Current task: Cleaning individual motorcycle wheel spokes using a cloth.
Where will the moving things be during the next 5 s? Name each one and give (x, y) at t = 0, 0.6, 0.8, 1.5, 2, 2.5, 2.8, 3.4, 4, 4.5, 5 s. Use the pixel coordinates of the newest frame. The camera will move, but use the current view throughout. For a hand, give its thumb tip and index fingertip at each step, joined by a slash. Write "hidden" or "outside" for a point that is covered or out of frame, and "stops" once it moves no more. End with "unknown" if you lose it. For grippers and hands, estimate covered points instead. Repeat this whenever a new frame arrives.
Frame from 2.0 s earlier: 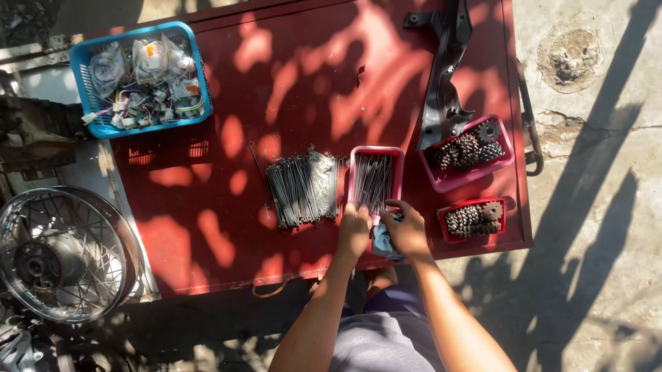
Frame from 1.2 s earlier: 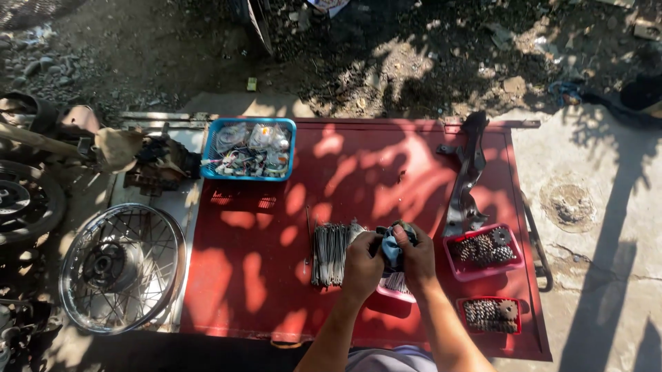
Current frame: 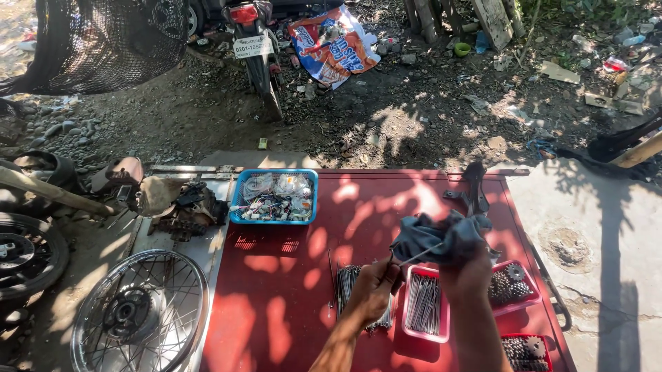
blue-grey cloth: (440, 239) (407, 255) (400, 252) (417, 241) (424, 241) (434, 244) (413, 249) (425, 246) (440, 253) (420, 250) (420, 259)
thin metal wheel spoke: (413, 257) (379, 244) (404, 209) (416, 254) (413, 250) (418, 253) (410, 216) (426, 255) (386, 244) (420, 256) (416, 254)
left hand: (402, 270)/(406, 280) (379, 252)/(390, 247) (392, 269)/(393, 260) (403, 275)/(408, 273) (395, 269)/(399, 269) (390, 277)/(406, 272) (399, 273)/(401, 271) (399, 281)/(405, 281) (373, 248)/(377, 260) (397, 275)/(405, 271) (402, 276)/(406, 275)
right hand: (468, 236)/(456, 220) (425, 244)/(408, 240) (414, 242)/(394, 240) (440, 225)/(428, 221) (443, 228)/(431, 223) (453, 235)/(443, 235) (432, 240)/(423, 227) (454, 228)/(445, 218) (470, 234)/(472, 228) (451, 237)/(443, 223) (437, 247)/(419, 241)

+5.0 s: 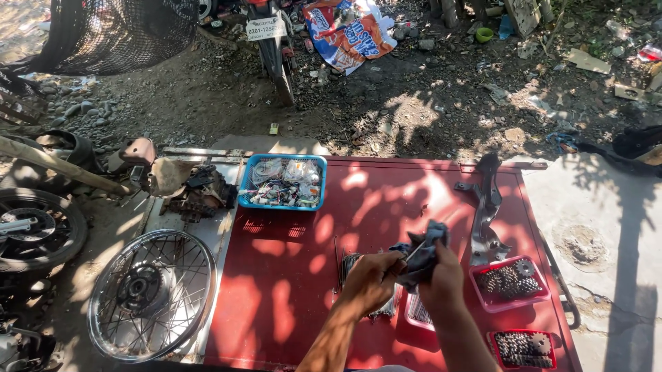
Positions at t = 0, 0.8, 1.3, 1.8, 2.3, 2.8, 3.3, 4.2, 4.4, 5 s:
blue-grey cloth: (422, 254) (436, 239) (428, 244) (400, 253) (395, 261) (416, 255) (412, 252) (398, 256) (419, 252) (445, 252)
thin metal wheel spoke: (417, 249) (425, 249) (430, 234) (399, 244) (402, 246) (410, 248) (420, 240) (416, 237) (404, 244) (398, 249)
left hand: (401, 270)/(404, 269) (398, 267)/(401, 272) (389, 254)/(392, 262) (384, 257)/(384, 265) (382, 271)/(398, 268) (391, 262)/(393, 274) (385, 258)/(391, 265) (383, 264)/(392, 263) (375, 258)/(378, 264) (362, 266)/(374, 256)
right hand: (440, 242)/(421, 235) (465, 227)/(453, 215) (440, 233)/(439, 213) (404, 245)/(388, 238) (401, 252)/(394, 242) (448, 233)/(442, 223) (431, 239)/(420, 231) (402, 250)/(392, 239) (454, 234)/(446, 221) (473, 240)/(463, 233)

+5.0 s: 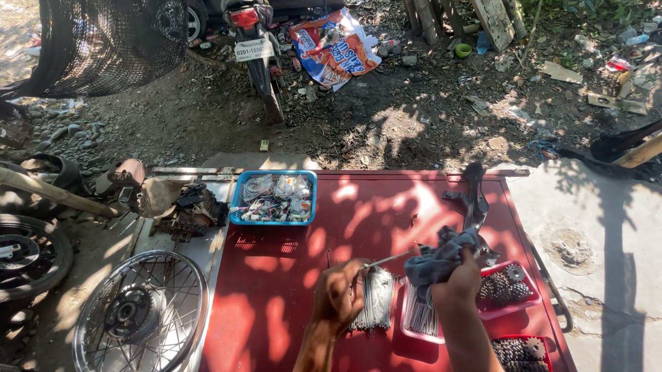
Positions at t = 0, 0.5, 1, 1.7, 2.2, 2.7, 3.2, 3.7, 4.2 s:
blue-grey cloth: (440, 259) (414, 263) (387, 287) (385, 316) (410, 307) (445, 305) (440, 331) (431, 319) (411, 275)
thin metal wheel spoke: (393, 258) (361, 217) (386, 252) (380, 232) (374, 241) (404, 299) (425, 340) (394, 335) (401, 287)
left hand: (358, 276)/(369, 266) (366, 273)/(372, 263) (375, 271)/(372, 268) (386, 260)/(395, 273) (397, 269)/(404, 275) (422, 311)/(420, 327) (421, 311)/(419, 323) (395, 302)/(402, 308) (403, 291)/(406, 299)
right hand: (466, 246)/(456, 240) (431, 252)/(410, 244) (397, 268)/(387, 261) (384, 298)/(381, 306) (423, 284)/(415, 279) (432, 319)/(425, 305) (425, 316)/(432, 322) (420, 300)/(427, 306) (404, 274)/(406, 280)

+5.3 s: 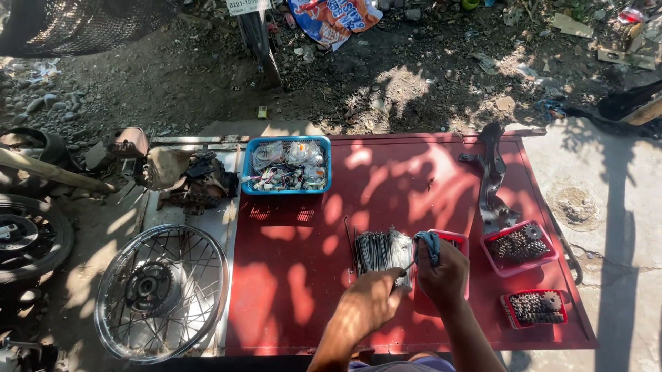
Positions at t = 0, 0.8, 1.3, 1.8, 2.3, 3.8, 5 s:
blue-grey cloth: (428, 246) (452, 234) (450, 260) (447, 221) (431, 241) (426, 246) (419, 245)
thin metal wheel spoke: (410, 266) (435, 251) (380, 238) (432, 231) (428, 228) (435, 213) (438, 211)
left hand: (404, 289)/(400, 278) (433, 262)/(438, 259) (417, 255)/(430, 246) (423, 244)/(431, 236) (421, 246)/(420, 252) (401, 235)/(403, 252) (415, 239)/(411, 247)
right hand: (421, 243)/(420, 249) (449, 223)/(445, 227) (432, 246)/(443, 261) (465, 209)/(454, 195) (447, 213)/(433, 206) (454, 209)/(447, 198) (439, 211)/(423, 210)

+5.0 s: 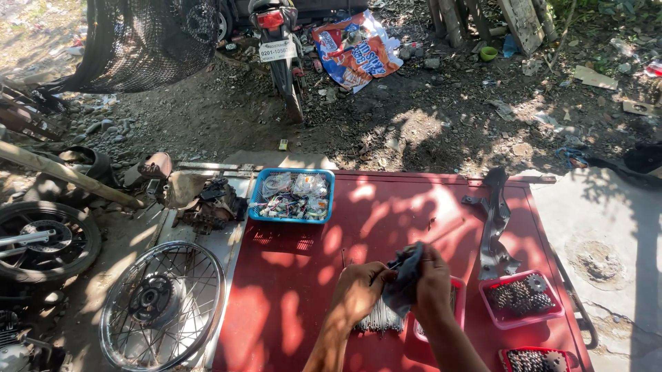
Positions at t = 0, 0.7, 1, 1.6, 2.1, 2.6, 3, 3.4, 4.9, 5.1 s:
blue-grey cloth: (403, 281) (429, 267) (405, 279) (430, 259) (428, 260) (395, 314) (398, 309) (396, 316) (444, 371) outside
thin metal wheel spoke: (422, 248) (418, 253) (429, 244) (415, 251) (419, 253) (378, 234) (347, 241) (351, 237) hidden hidden
left hand: (393, 274)/(390, 282) (382, 270)/(389, 268) (384, 275)/(395, 263) (377, 269)/(383, 278) (388, 269)/(389, 286) (384, 262)/(390, 261) (367, 254)/(362, 253) (361, 249)/(371, 241) (440, 338)/(436, 334) (436, 339)/(435, 338)
right hand: (425, 247)/(410, 246) (468, 235)/(463, 232) (423, 248)/(419, 244) (465, 231)/(459, 226) (458, 237)/(446, 235) (374, 283)/(374, 290) (380, 271)/(377, 280) (380, 277)/(381, 289) (437, 344)/(436, 344) (438, 346)/(436, 346)

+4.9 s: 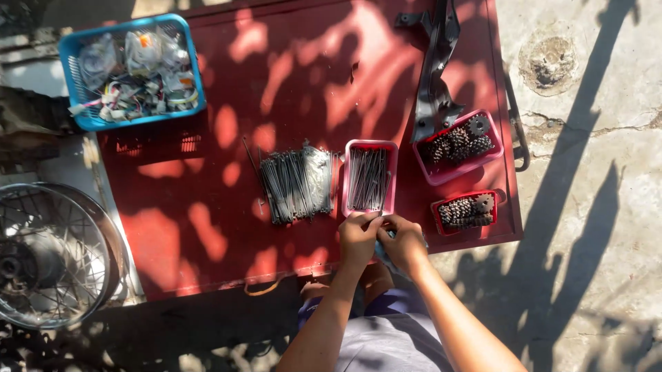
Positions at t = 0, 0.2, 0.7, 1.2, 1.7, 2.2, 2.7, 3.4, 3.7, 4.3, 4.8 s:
blue-grey cloth: (386, 251) (393, 245) (368, 223) (328, 225) (320, 216) (314, 217) (328, 211) (343, 211) (308, 233) (318, 215) (313, 223)
thin metal wheel spoke: hidden hidden hidden hidden hidden hidden (284, 188) (301, 235) (344, 193) (312, 227) (304, 230)
left hand: (383, 219)/(378, 215) (380, 214)/(379, 211) (357, 205)/(355, 207) (314, 220)/(309, 205) (315, 201)/(318, 192) (312, 194)/(309, 197) (292, 201)/(307, 205) (309, 258)/(318, 260) (309, 257)/(322, 251) (299, 285)/(320, 265) (289, 261)/(297, 254)
right hand: (379, 227)/(379, 224) (382, 219)/(381, 218) (374, 189)/(370, 190) (317, 220)/(318, 205) (311, 206)/(317, 191) (301, 212)/(308, 205) (338, 182)/(328, 191) (390, 185)/(352, 172) (321, 226)/(308, 218) (338, 208)/(316, 202) (327, 204)/(305, 189)

